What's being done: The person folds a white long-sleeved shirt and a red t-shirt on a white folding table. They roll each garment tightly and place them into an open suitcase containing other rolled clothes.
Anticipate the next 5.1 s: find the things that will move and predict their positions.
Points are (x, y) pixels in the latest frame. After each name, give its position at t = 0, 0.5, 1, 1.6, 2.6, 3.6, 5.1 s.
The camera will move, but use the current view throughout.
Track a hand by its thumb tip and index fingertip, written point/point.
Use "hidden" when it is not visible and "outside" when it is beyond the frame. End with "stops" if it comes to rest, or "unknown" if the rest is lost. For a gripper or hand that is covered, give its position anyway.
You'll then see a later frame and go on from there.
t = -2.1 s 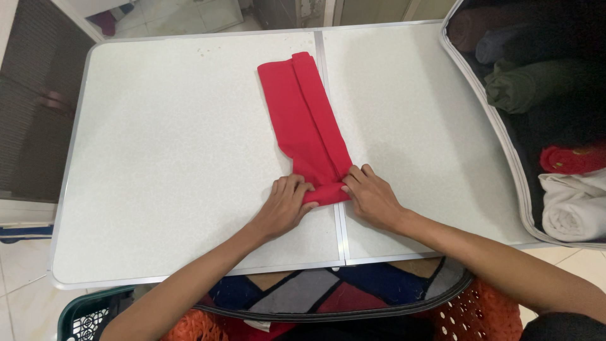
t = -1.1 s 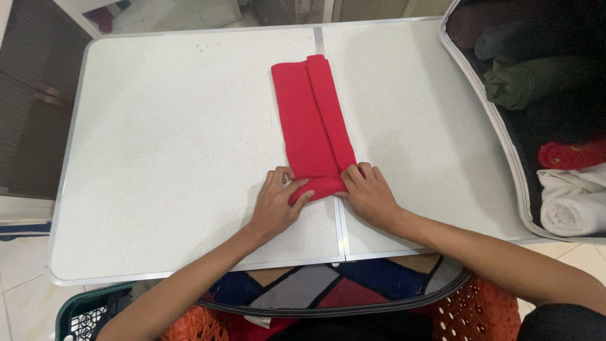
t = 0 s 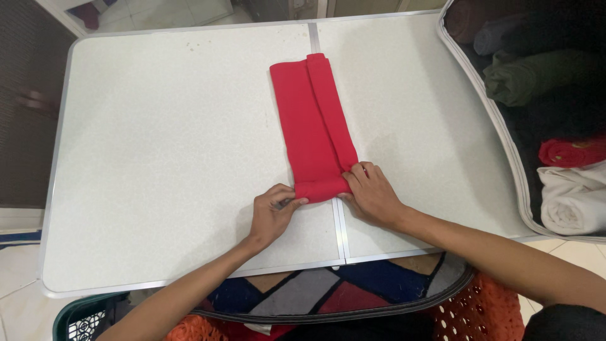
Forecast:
red t-shirt: (313, 130) (307, 135) (303, 137) (306, 140) (294, 153) (299, 150) (312, 156)
left hand: (305, 201)/(304, 197) (303, 195)/(295, 193) (323, 206)/(322, 180) (307, 200)/(313, 181) (325, 216)/(315, 191) (319, 198)/(311, 174) (315, 190)/(306, 172)
right hand: (339, 198)/(344, 173) (341, 199)/(341, 179) (337, 190)/(342, 182) (330, 211)/(337, 187) (320, 185)/(324, 182) (327, 200)/(327, 181) (328, 184)/(332, 167)

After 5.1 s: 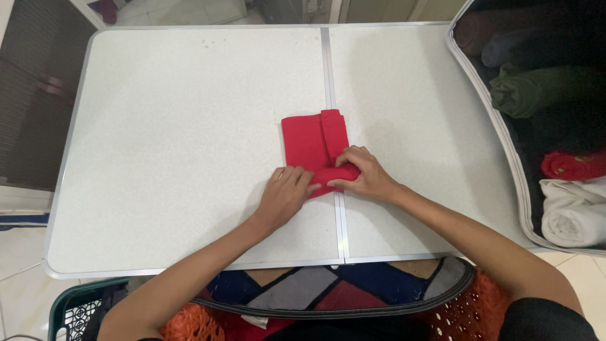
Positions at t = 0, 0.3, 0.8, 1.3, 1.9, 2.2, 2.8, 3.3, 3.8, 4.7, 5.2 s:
red t-shirt: (317, 156) (316, 160) (320, 167) (320, 175) (324, 176) (324, 172) (326, 174) (329, 169) (330, 166) (356, 187) (365, 191)
left hand: (319, 189)/(310, 171) (319, 199)/(313, 174) (317, 189)/(311, 184) (318, 212)/(310, 178) (316, 200)/(312, 180) (312, 178)/(304, 170) (309, 172)/(299, 177) (331, 190)/(330, 158) (332, 179)/(333, 151) (370, 200)/(369, 188) (370, 217)/(367, 178)
right hand: (331, 184)/(337, 169) (339, 160)/(341, 164) (330, 188)/(336, 167) (348, 147)/(343, 159) (341, 183)/(351, 161) (352, 148)/(355, 158) (349, 143)/(349, 156) (352, 142)/(358, 151) (347, 137)/(359, 140) (360, 189)/(358, 150) (365, 175)/(371, 166)

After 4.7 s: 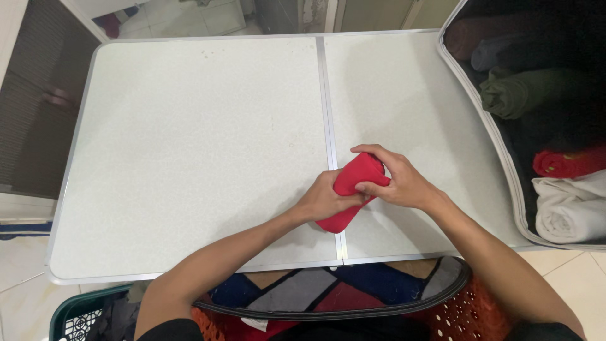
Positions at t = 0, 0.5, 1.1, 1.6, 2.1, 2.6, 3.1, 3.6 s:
red t-shirt: (352, 188) (361, 191) (349, 196) (363, 185) (367, 163) (495, 146) outside outside
left hand: (366, 200)/(365, 189) (366, 216)/(363, 179) (357, 209)/(358, 206) (364, 207)/(355, 175) (369, 171)/(364, 156) (471, 154)/(473, 136) outside outside
right hand: (356, 189)/(353, 151) (360, 175)/(367, 167) (360, 188)/(353, 158) (373, 154)/(372, 159) (384, 147)/(381, 133) (541, 128)/(532, 120) outside (582, 201)/outside

